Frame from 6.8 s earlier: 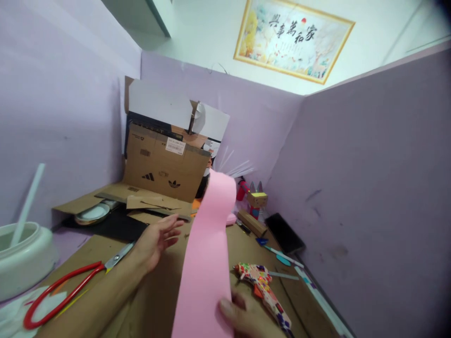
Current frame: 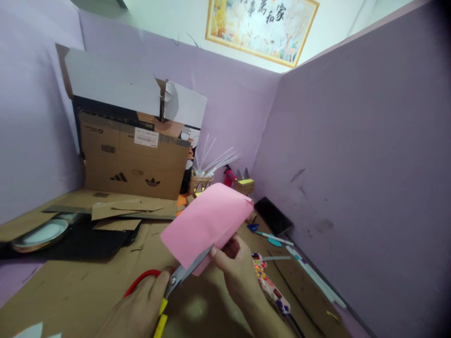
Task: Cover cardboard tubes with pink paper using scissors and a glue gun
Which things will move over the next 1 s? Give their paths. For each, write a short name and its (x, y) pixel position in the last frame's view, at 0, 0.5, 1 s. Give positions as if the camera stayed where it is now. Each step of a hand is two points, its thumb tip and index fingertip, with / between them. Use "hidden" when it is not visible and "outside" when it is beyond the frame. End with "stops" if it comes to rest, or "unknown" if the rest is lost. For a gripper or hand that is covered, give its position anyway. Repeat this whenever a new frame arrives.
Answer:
long pink paper strip: (206, 223) (201, 228) (198, 231)
right hand: (209, 248)/(213, 232) (204, 253)/(209, 235) (199, 262)/(203, 240)

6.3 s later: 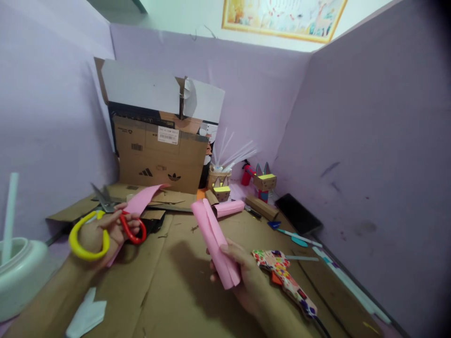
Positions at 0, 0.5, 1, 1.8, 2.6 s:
red and yellow scissors: hidden (167, 243) (163, 239) (172, 263) (178, 261)
pink-wrapped cardboard tube: (217, 244) (199, 262) (189, 260) (229, 229) (224, 233)
right hand: (220, 247)/(212, 241) (196, 267)/(194, 246) (190, 284)/(182, 272) (231, 240)/(223, 231) (225, 247)/(218, 227)

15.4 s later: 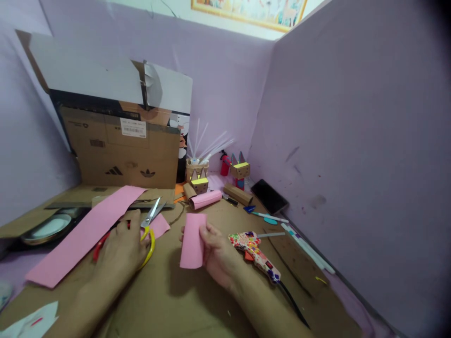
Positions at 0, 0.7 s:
pink-wrapped cardboard tube: (193, 241) (175, 254)
left hand: (146, 230)/(138, 214) (177, 253)/(180, 239)
right hand: (197, 223)/(191, 222) (178, 256)/(171, 233)

